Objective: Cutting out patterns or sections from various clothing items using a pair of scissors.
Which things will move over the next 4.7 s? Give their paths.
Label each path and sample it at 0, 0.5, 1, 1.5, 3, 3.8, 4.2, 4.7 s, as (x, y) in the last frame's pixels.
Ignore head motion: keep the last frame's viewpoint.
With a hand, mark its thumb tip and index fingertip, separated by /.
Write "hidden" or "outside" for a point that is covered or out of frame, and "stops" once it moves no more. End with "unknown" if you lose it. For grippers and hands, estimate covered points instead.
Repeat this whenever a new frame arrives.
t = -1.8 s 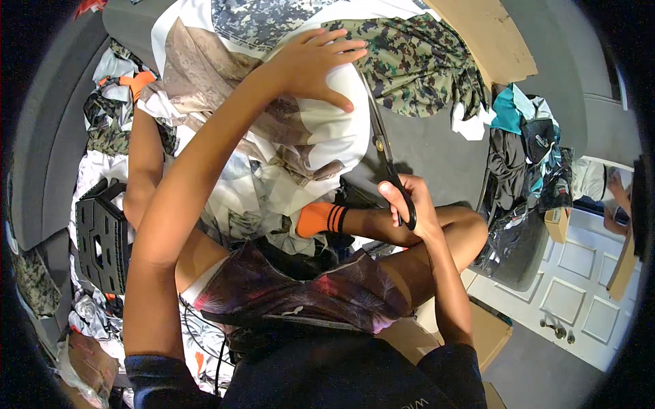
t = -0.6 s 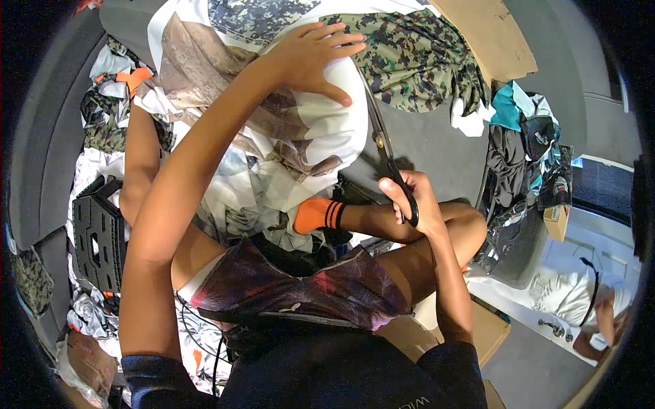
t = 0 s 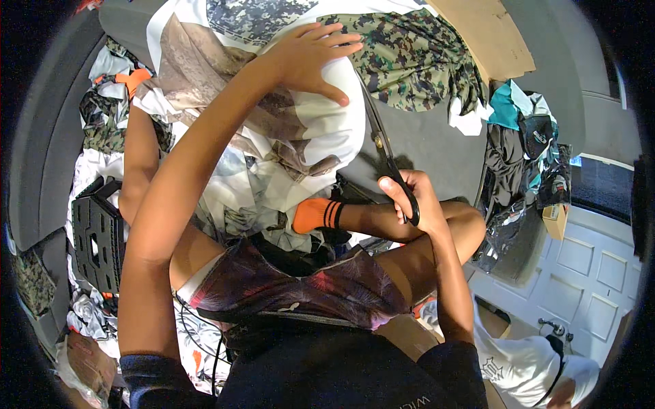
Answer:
large black-handled scissors: (382, 145) (382, 145) (385, 152) (377, 127) (382, 124) (383, 127) (374, 111) (373, 103)
left hand: (341, 103)/(360, 45) (340, 102)/(358, 44) (346, 84)/(356, 39) (340, 80)/(349, 37) (337, 80)/(348, 32) (336, 83)/(338, 30) (331, 75)/(320, 20) (334, 77)/(323, 15)
right hand: (382, 181)/(399, 202) (383, 183)/(400, 203) (392, 189)/(401, 205) (385, 160)/(398, 180) (391, 158)/(410, 179) (392, 164)/(413, 188) (387, 148)/(404, 167) (387, 140)/(403, 163)

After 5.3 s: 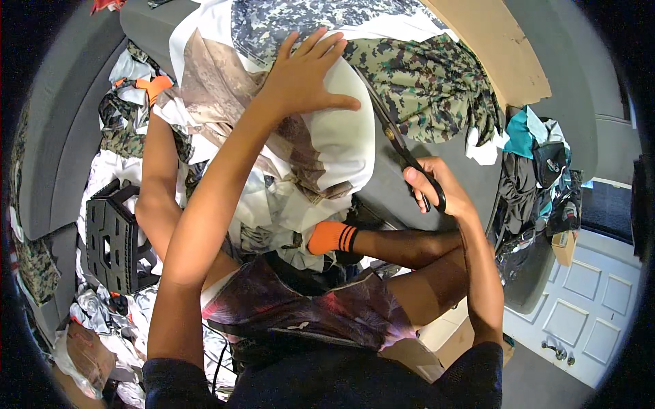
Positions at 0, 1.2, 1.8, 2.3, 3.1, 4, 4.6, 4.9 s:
large black-handled scissors: (392, 135) (397, 136) (403, 143) (393, 125) (393, 125) (391, 122) (390, 117) (390, 117)
right hand: (404, 171)/(420, 193) (408, 174)/(427, 191) (414, 178)/(430, 197) (408, 159)/(427, 179) (408, 159)/(426, 179) (408, 155)/(428, 178) (406, 146)/(427, 171) (406, 145)/(427, 173)

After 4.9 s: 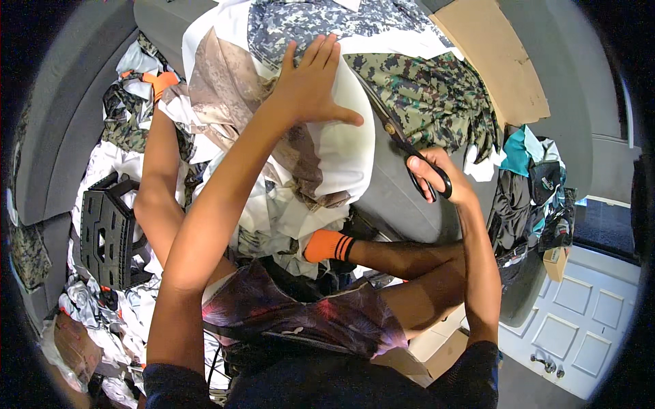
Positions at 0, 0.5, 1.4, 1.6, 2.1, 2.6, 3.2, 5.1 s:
large black-handled scissors: (394, 131) (391, 133) (387, 123) (386, 123) (385, 123) (380, 126) (377, 124) (370, 122)
right hand: (408, 160)/(426, 187) (406, 164)/(421, 187) (400, 152)/(419, 179) (399, 151)/(417, 179) (397, 151)/(412, 181) (392, 152)/(409, 183) (388, 151)/(406, 184) (378, 149)/(393, 182)

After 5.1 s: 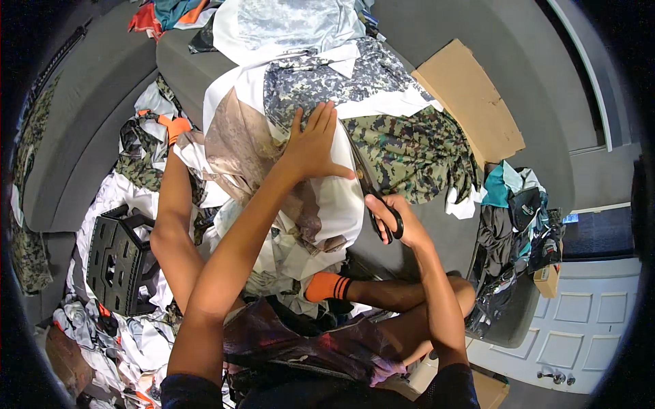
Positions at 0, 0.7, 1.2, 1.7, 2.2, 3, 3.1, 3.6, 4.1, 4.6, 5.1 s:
large black-handled scissors: (362, 177) (365, 177) (364, 178) (363, 177) (363, 176) (454, 187) (474, 187) (477, 193) (426, 171) (430, 195) (379, 233)
white fabric sheet with brown and gray camouflage panels: (286, 156) (286, 156) (286, 156) (286, 156) (286, 156) (296, 131) (310, 124) (359, 179) (309, 149) (303, 153) (303, 154)
green camouflage fabric piece: (405, 154) (405, 154) (405, 154) (405, 154) (405, 154) (418, 138) (430, 140) (438, 190) (419, 175) stops

